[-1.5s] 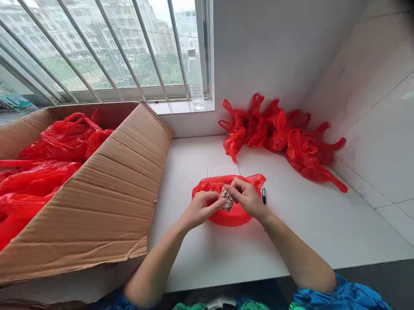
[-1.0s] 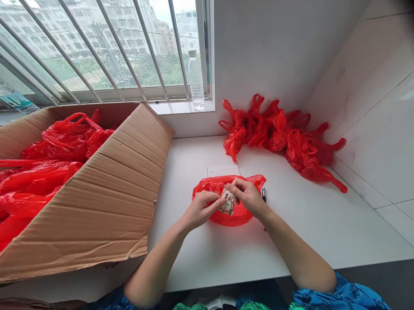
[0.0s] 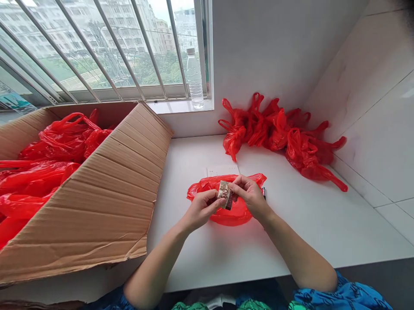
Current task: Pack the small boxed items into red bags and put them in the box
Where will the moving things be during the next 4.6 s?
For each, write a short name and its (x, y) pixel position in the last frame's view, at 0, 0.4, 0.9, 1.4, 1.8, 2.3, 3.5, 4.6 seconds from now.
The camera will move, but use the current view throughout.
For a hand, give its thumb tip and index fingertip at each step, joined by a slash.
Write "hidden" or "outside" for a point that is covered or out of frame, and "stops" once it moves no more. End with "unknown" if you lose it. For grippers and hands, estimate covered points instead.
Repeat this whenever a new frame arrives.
left hand: (226, 201)/(223, 207) (212, 185)/(210, 197) (211, 185)/(204, 200) (212, 186)/(212, 192) (219, 195)/(219, 187) (220, 199)/(220, 186) (219, 195)/(223, 190) (218, 194)/(223, 195)
right hand: (230, 184)/(235, 191) (228, 188)/(231, 194) (228, 188)/(230, 200) (230, 187)/(232, 198) (229, 188)/(227, 180) (228, 194)/(226, 186) (228, 197)/(223, 196) (229, 193)/(223, 196)

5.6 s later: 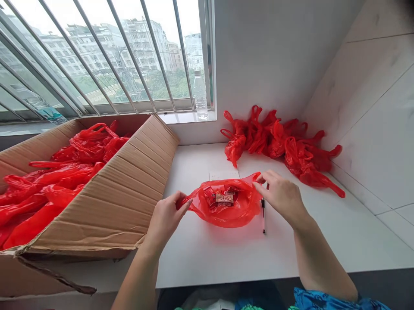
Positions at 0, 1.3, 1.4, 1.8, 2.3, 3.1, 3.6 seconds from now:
red plastic bag: (226, 205) (230, 197) (230, 199) (225, 200) (222, 202) (227, 207) (226, 209)
left hand: (193, 200)/(188, 205) (221, 175)/(222, 159) (218, 171)/(221, 159) (213, 167)/(219, 165) (197, 181)/(195, 174) (222, 208)/(222, 189) (222, 208)/(223, 193)
right hand: (254, 182)/(261, 186) (229, 168)/(220, 159) (228, 175)/(222, 164) (228, 176)/(234, 180) (263, 206)/(259, 188) (225, 217)/(223, 188) (224, 216)/(221, 192)

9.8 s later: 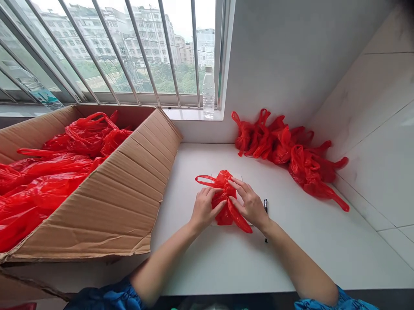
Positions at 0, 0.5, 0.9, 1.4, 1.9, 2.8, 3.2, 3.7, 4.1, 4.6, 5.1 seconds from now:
left hand: (225, 201)/(223, 193) (222, 199)/(224, 196) (220, 197)/(223, 198) (198, 183)/(199, 178) (223, 195)/(227, 195) (211, 196)/(219, 194) (219, 209)/(224, 214) (218, 198)/(217, 201) (219, 215)/(214, 196) (218, 209)/(214, 196) (221, 204)/(216, 191)
right hand: (233, 197)/(229, 181) (232, 197)/(228, 184) (237, 195)/(232, 193) (250, 194)/(250, 192) (234, 197)/(230, 192) (240, 218)/(237, 210) (235, 197)/(240, 199) (236, 198)/(241, 191) (238, 204)/(239, 184) (236, 201)/(237, 191) (230, 196)/(230, 198)

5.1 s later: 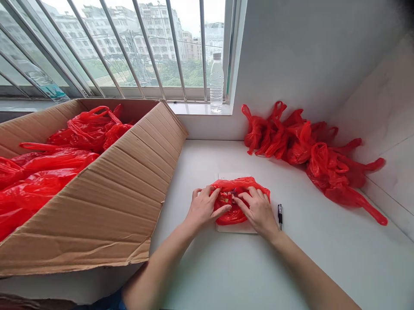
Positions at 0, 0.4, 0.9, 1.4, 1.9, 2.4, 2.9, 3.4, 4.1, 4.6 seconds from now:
dark red snack packet: (234, 197) (255, 189) (240, 197) (245, 196) (242, 201) hidden hidden hidden hidden hidden
red and gold snack packet: (224, 197) hidden hidden hidden (222, 191) (235, 210) (236, 198) (239, 199) (237, 203) (237, 203)
left hand: (229, 206)/(223, 191) (221, 195)/(222, 186) (230, 202)/(232, 188) (219, 197)/(224, 190) (222, 200)/(223, 179) (236, 211)/(238, 196) (232, 199)/(225, 194) (231, 198)/(230, 195) (216, 198)/(226, 184) (232, 209)/(229, 207)
right hand: (239, 198)/(238, 200) (264, 190)/(263, 196) (249, 196)/(246, 203) (252, 197)/(244, 195) (241, 205)/(238, 196) (242, 204)/(238, 203) (242, 205)/(237, 197) (248, 198)/(241, 188) (246, 201)/(239, 188) (251, 194)/(244, 187)

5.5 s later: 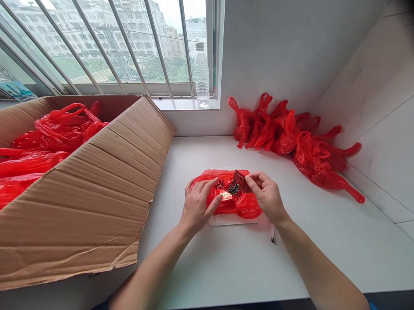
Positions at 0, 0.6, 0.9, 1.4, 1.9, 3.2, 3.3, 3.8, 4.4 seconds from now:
red plastic bag: (228, 196) (226, 196) (226, 194) (225, 193) (232, 197) (232, 199) (234, 199) (292, 182) (259, 201)
red and black snack packet: (237, 183) (234, 199) (240, 187) hidden hidden (237, 191) (237, 191) hidden hidden
left hand: (220, 196)/(220, 182) (218, 196)/(219, 198) (217, 198)/(218, 200) (212, 199)/(217, 199) (215, 208)/(226, 192) (205, 204)/(196, 185) (203, 204)/(198, 185) (179, 132)/(168, 120) (240, 165)/(246, 154)
right hand: (247, 178)/(245, 182) (234, 193)/(239, 194) (243, 186)/(243, 183) (238, 193)/(230, 187) (230, 194)/(230, 188) (265, 210)/(265, 216) (269, 205)/(272, 214) (319, 119)/(297, 121) (234, 162)/(220, 156)

